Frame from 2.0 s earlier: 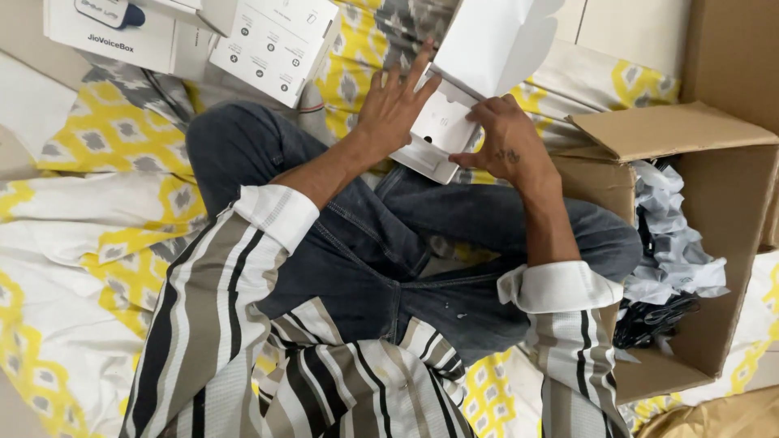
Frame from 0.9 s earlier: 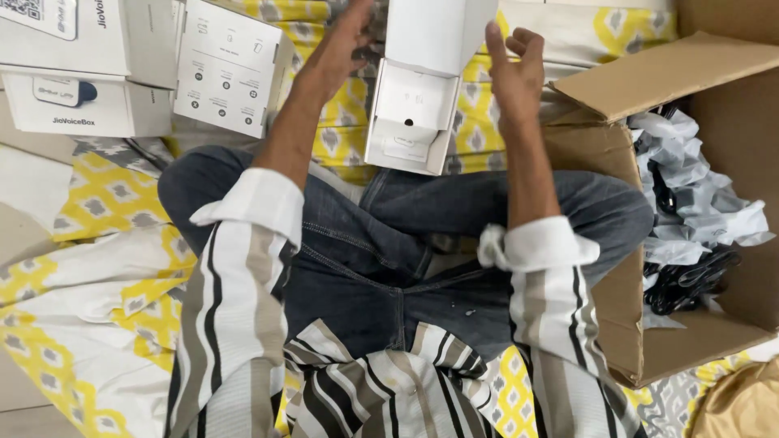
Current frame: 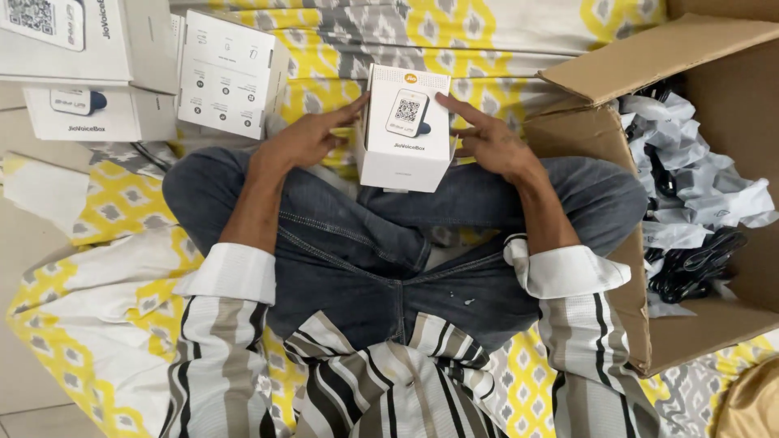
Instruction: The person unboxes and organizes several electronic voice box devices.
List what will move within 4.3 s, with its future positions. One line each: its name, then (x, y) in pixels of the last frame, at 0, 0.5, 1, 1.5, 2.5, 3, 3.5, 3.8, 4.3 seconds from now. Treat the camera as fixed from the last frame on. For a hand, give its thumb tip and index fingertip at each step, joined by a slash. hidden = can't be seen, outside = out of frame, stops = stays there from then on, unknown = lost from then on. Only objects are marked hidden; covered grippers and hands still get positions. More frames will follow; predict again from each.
white JioVoiceBox box: (405, 128) (409, 103) (78, 336) (173, 272) hidden hidden hidden hidden hidden
white JioVoiceBox box: hidden hidden hidden hidden hidden hidden hidden (476, 97) (399, 118)
left hand: (351, 142)/(367, 87) (362, 148)/(322, 67) (7, 398)/(1, 348) (124, 314)/(152, 282) (36, 254)/outside unknown
right hand: (463, 142)/(442, 95) (445, 143)/(454, 90) (23, 301)/(57, 242) (130, 245)/(158, 237) (337, 225)/(316, 210) (388, 172)/(369, 151) unknown

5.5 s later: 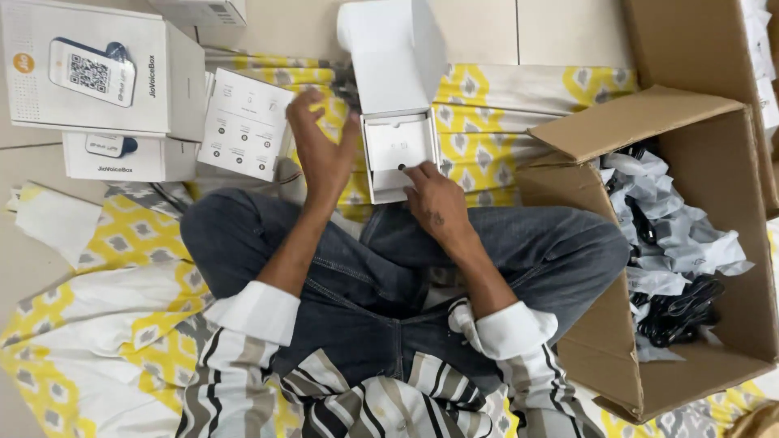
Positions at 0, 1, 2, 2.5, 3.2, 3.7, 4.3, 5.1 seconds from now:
white JioVoiceBox box: (399, 152) (399, 152) (399, 152) (399, 152) (399, 152) (419, 172) (435, 176) (426, 170)
white cardboard insert: (398, 146) (468, 147) (483, 167) (483, 167) (476, 163) (441, 171) (438, 185) (416, 157)
adapter in white wrapper: hidden hidden (586, 250) (737, 287) hidden hidden hidden hidden
coiled black cable: hidden hidden (595, 266) (755, 367) hidden hidden hidden hidden
left hand: (355, 111)/(320, 87) (405, 162)/(399, 140) (580, 261)/(578, 231) (707, 297)/(730, 274) (392, 198)/(376, 160) (398, 197)/(382, 139) (379, 178)/(391, 155) (404, 183)/(392, 134)
right hand: (409, 191)/(404, 168) (451, 169)/(473, 134) (565, 280)/(585, 246) (754, 371)/(745, 362) (498, 193)/(517, 144) (456, 213)/(464, 144) (451, 223)/(428, 164) (423, 183)/(412, 139)

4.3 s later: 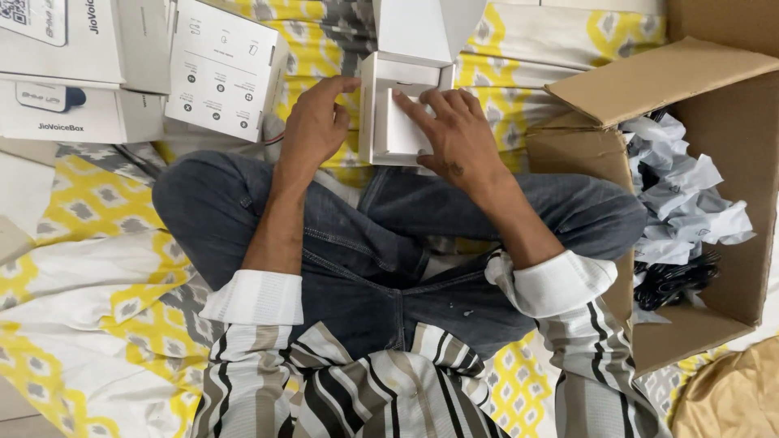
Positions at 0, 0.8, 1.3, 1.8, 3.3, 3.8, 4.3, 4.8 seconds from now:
white JioVoiceBox box: (405, 107) (395, 100) (401, 102) (403, 112) (250, 140) (246, 341) (81, 339) (88, 302)
white cardboard insert: (411, 119) (388, 85) (398, 86) (402, 96) hidden hidden hidden hidden
left hand: (341, 109)/(355, 79) (371, 114)/(355, 52) (374, 128)/(349, 47) (363, 14)/(356, 5) (173, 355)/outside (163, 339)/(122, 349) (183, 333)/(151, 336) (70, 347)/(97, 343)
right hand: (422, 163)/(397, 91) (394, 116)/(380, 60) (421, 110)/(432, 60) unknown

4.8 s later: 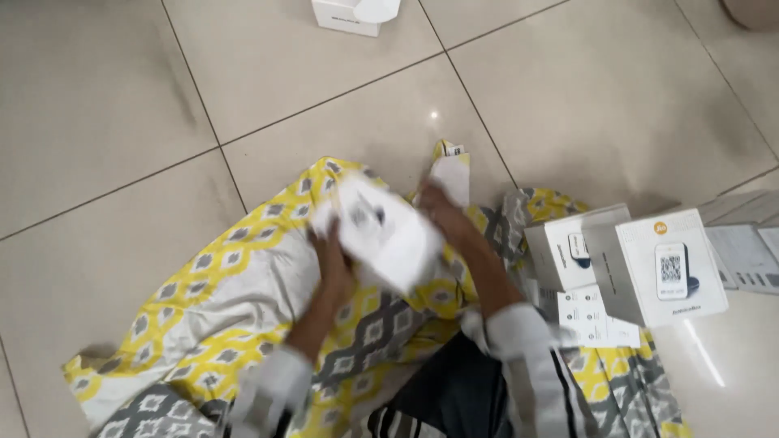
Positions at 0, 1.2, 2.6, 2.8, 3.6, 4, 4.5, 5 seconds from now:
white JioVoiceBox box: hidden outside (628, 423) (628, 425) outside outside outside (615, 434)
left hand: (335, 227)/(310, 226) outside (649, 400)/(648, 368) (657, 405)/(649, 373) outside/(715, 428) outside (671, 389)/(669, 384) (639, 397)/(658, 379)
right hand: (438, 209)/(435, 195) outside outside outside outside outside outside outside

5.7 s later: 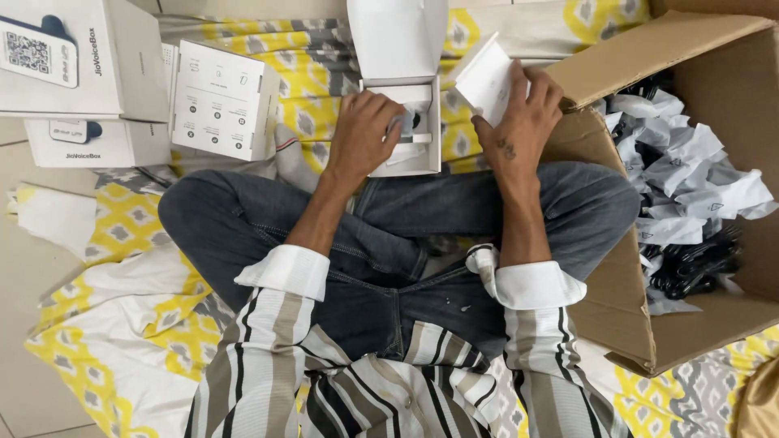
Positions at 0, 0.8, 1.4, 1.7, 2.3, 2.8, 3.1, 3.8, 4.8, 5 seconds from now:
white cardboard insert: (487, 80) (502, 106) (502, 106) (502, 106) (502, 106) (502, 106) (502, 106) (474, 95) (412, 127) (409, 122)
adapter in white wrapper: (400, 123) (371, 134) (348, 142) (384, 116) (699, 247) (701, 229) hidden hidden hidden hidden
coiled black cable: hidden hidden hidden (474, 143) (722, 315) (744, 267) hidden hidden hidden hidden
left hand: (394, 120)/(395, 105) (394, 134)/(382, 121) (342, 157)/(344, 133) (400, 128)/(404, 106) (725, 270)/(722, 237) (580, 202)/(593, 172) (406, 147)/(408, 135) (396, 154)/(407, 131) (389, 135)/(394, 95) (393, 133)/(380, 81)
right hand: (473, 121)/(515, 62) (406, 126)/(409, 124) (394, 126)/(394, 121) (479, 162)/(486, 129) (718, 325)/(724, 311) (736, 279)/(768, 271) (653, 231)/(679, 212) (468, 137)/(508, 61) (420, 170)/(402, 126) (417, 160)/(404, 120)

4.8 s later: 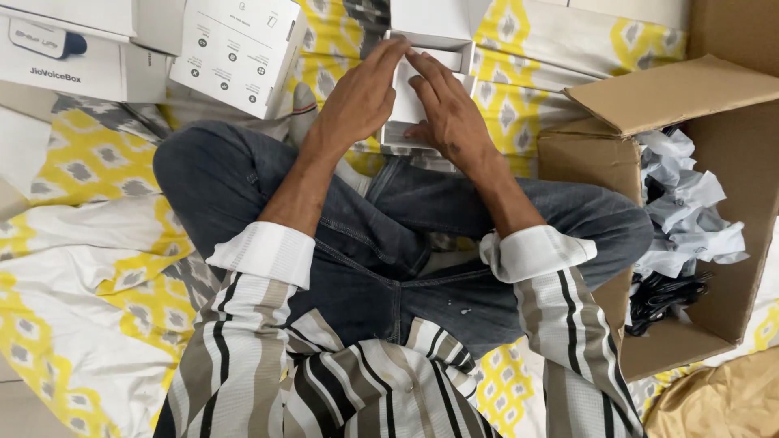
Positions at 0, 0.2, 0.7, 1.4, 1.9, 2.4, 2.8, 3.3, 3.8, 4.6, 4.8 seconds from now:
white JioVoiceBox box: (426, 95) (426, 95) (426, 95) (426, 95) (426, 95) (426, 95) (426, 95) (413, 95) (420, 102) (414, 107) (418, 109)
white cardboard insert: (416, 88) (412, 82) (428, 81) (424, 130) (437, 117) (432, 104) (420, 95) stops
left hand: (390, 90)/(408, 45) (397, 88)/(399, 24) (402, 78)/(401, 23) (411, 120)/(405, 103) (426, 79)/(419, 74) (421, 84)/(408, 74) (413, 85)/(394, 41) (404, 63)/(366, 19) (402, 64)/(377, 20) (389, 17)/(388, 27) (399, 85)/(391, 28)
right hand: (412, 137)/(407, 84) (411, 126)/(410, 77) (432, 99)/(482, 45) (428, 146)/(476, 103) (439, 148)/(483, 89) (446, 147)/(473, 80) (438, 137)/(464, 56) (441, 135)/(451, 70) (432, 133)/(442, 70) (481, 25)/(479, 32) (482, 76)/(481, 43)

